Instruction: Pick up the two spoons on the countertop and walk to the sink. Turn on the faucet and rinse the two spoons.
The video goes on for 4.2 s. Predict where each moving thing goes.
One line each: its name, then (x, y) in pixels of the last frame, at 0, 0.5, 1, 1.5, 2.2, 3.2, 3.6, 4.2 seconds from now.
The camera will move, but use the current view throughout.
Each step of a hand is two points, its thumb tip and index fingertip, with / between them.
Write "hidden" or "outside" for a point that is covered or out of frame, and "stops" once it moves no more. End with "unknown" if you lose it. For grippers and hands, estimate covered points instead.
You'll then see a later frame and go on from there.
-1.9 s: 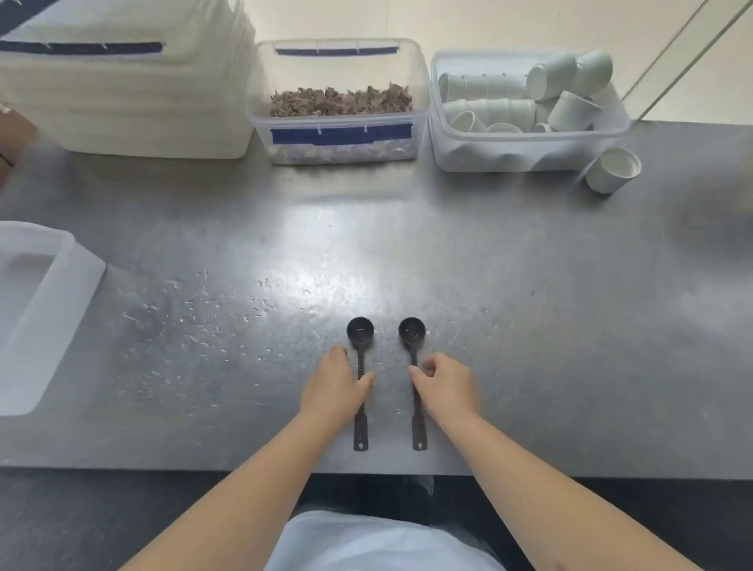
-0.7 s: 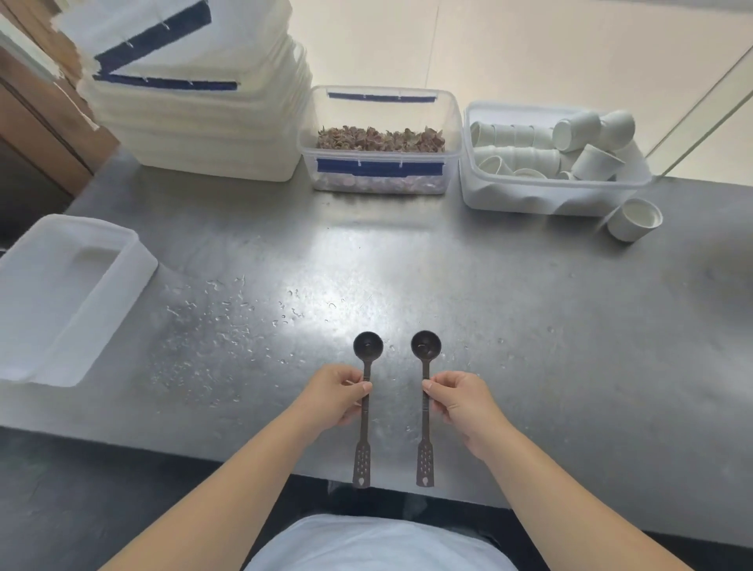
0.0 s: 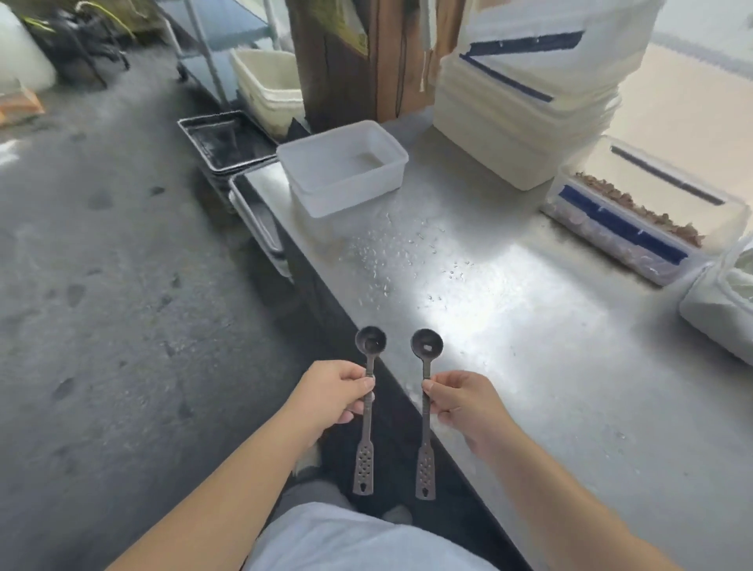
dark long-handled measuring spoon: (367, 410) (141, 442) outside outside outside outside outside outside
dark long-handled measuring spoon: (426, 412) (227, 407) outside outside outside outside outside outside
left hand: (370, 380)/(373, 387) (168, 416)/(175, 406) outside outside outside outside outside outside
right hand: (421, 382)/(421, 396) (220, 379)/(220, 395) outside outside outside outside outside outside

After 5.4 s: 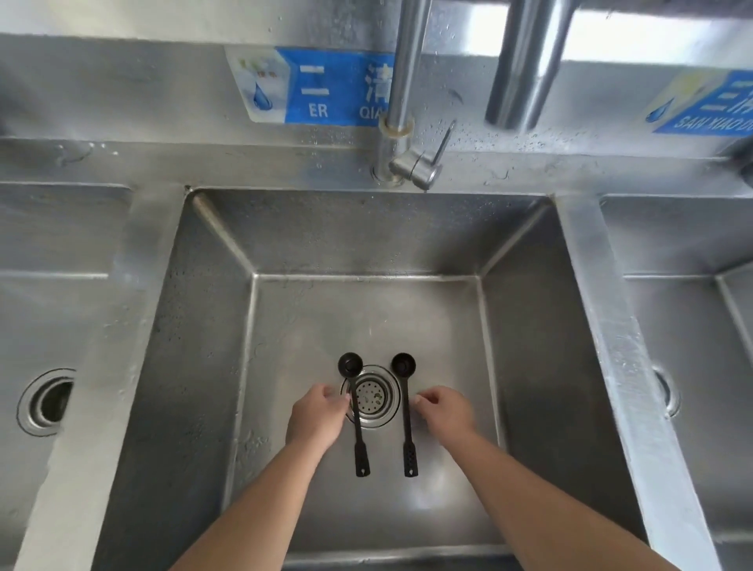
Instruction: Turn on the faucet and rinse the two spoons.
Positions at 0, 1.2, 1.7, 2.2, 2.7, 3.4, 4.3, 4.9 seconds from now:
dark long-handled measuring spoon: (407, 414) (407, 414) (407, 414) (407, 414) (407, 414) (406, 433) (458, 497) (492, 506)
left hand: (344, 393)/(333, 390) (411, 142)/(411, 127) (414, 140)/(410, 127) (409, 163)/(379, 125) (403, 401)/(415, 413) (404, 439)/(415, 440) (430, 411)/(428, 380) (437, 406)/(453, 403)

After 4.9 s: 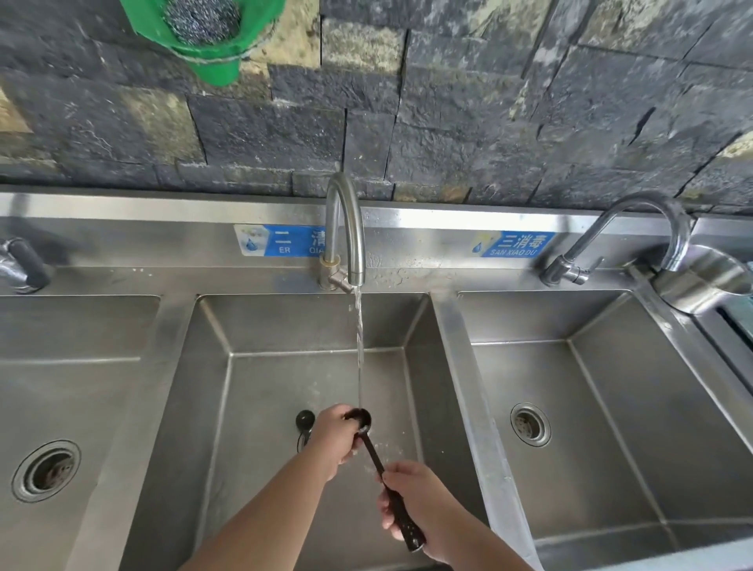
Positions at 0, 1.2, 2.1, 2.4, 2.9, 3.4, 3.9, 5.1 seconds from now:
dark long-handled measuring spoon: (384, 476) (392, 422) (302, 375) (359, 377) (420, 383) (411, 405) (394, 438) (539, 427)
left hand: (356, 425)/(365, 421) (356, 393)/(351, 371) (247, 372)/(234, 348) (306, 370)/(300, 351) (362, 372)/(365, 355) (368, 367)/(370, 357) (367, 383)/(364, 367) (533, 419)/(542, 413)
right hand: (387, 485)/(379, 487) (406, 438)/(409, 452) (349, 397)/(348, 377) (409, 401)/(410, 384) (466, 407)/(473, 392) (449, 450)/(445, 443) (407, 463)/(402, 443) (539, 443)/(532, 442)

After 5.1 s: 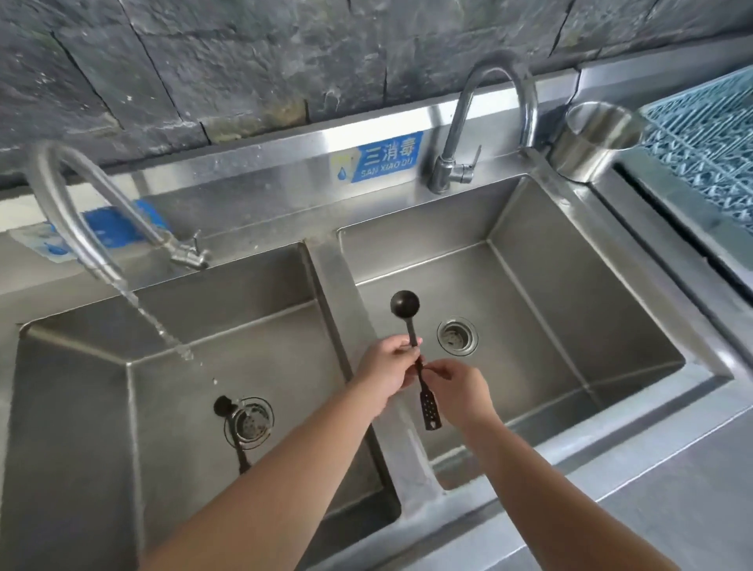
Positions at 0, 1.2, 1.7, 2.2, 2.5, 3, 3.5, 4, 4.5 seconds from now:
dark long-handled measuring spoon: (239, 449) (239, 449) (239, 449) (239, 449) (239, 449) (238, 443) (256, 450) (281, 451) (289, 450)
dark long-handled measuring spoon: (418, 359) (460, 391) (446, 390) stops
left hand: (415, 350)/(423, 342) (457, 387)/(454, 381) (434, 325)/(425, 306) (243, 407)/(241, 392) (225, 454)/(233, 451) (224, 447)/(237, 437) (230, 423)/(240, 416) (253, 421)/(262, 396) (246, 425)/(245, 409)
right hand: (424, 373)/(417, 374) (459, 392)/(462, 393) (438, 334)/(438, 316) (258, 412)/(251, 395) (233, 454)/(233, 440) (235, 445)/(235, 446) (252, 449)/(244, 451) (271, 451)/(265, 452) (268, 450)/(261, 459)

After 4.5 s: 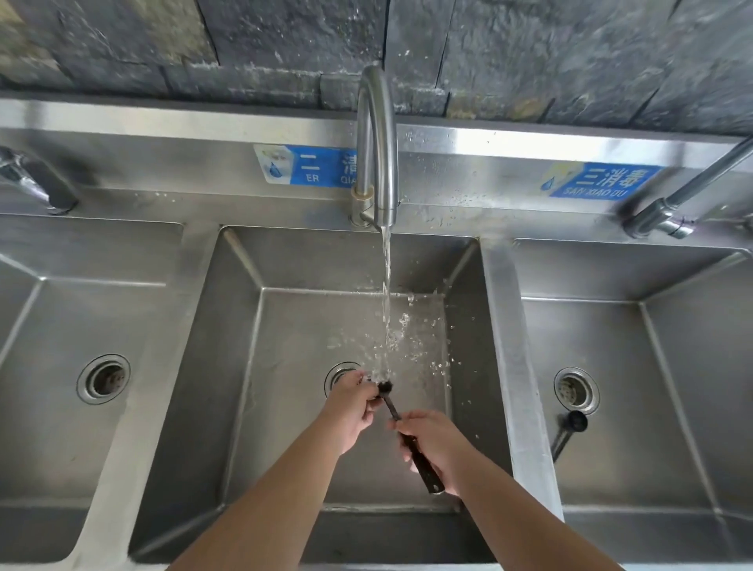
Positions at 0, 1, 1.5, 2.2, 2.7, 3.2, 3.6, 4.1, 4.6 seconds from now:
dark long-handled measuring spoon: (408, 437) (403, 409) (393, 370) (377, 321) (345, 315) (429, 376) (444, 392) (426, 397) (407, 390)
left hand: (376, 394)/(376, 379) (393, 364)/(384, 338) (364, 337)/(371, 324) (375, 317)/(378, 310) (343, 313)/(344, 301) (396, 337)/(385, 325) (379, 340)/(389, 327) (386, 346)/(389, 340) (400, 368)/(405, 361)
right hand: (399, 430)/(388, 435) (398, 404)/(385, 408) (389, 367)/(373, 373) (401, 364)/(389, 361) (384, 355)/(374, 337) (462, 421)/(447, 405) (476, 440)/(477, 425) (446, 406)/(427, 412) (418, 422)/(404, 397)

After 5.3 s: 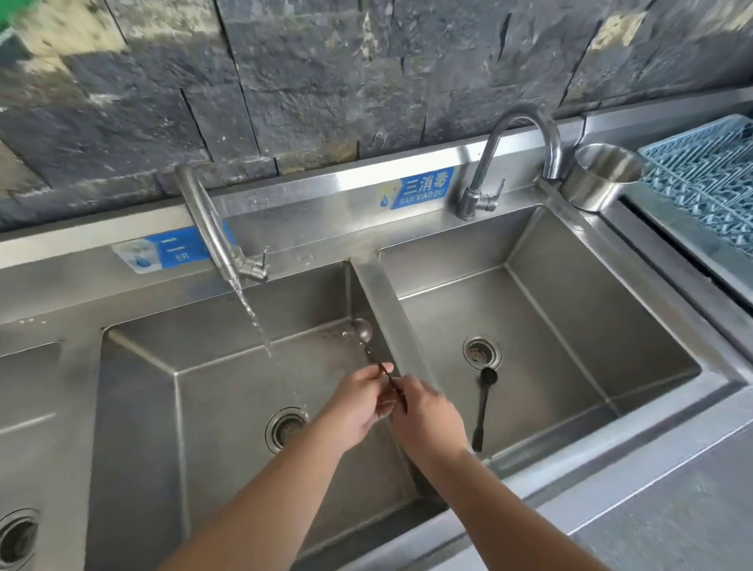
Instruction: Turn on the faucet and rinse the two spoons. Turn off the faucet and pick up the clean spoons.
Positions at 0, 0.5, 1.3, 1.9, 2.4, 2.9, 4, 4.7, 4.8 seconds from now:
dark long-handled measuring spoon: (384, 371) (485, 352) (466, 391) (468, 384) (468, 384) (468, 384) hidden hidden hidden
steel faucet lever handle: (262, 265) (262, 265) (262, 265) (262, 265) (262, 265) (262, 265) (244, 273) (247, 264) (247, 264)
left hand: (385, 380)/(395, 370) (479, 359)/(490, 355) (467, 397)/(465, 396) (478, 342)/(453, 325) (326, 366)/(300, 343) (249, 336)/(236, 315) (228, 286)/(238, 246) (244, 304)/(239, 251) (250, 315)/(245, 269)
right hand: (398, 399)/(393, 392) (489, 375)/(482, 375) (472, 397)/(469, 400) (477, 354)/(474, 342) (330, 385)/(323, 345) (257, 351)/(251, 335) (246, 279)/(251, 265) unknown

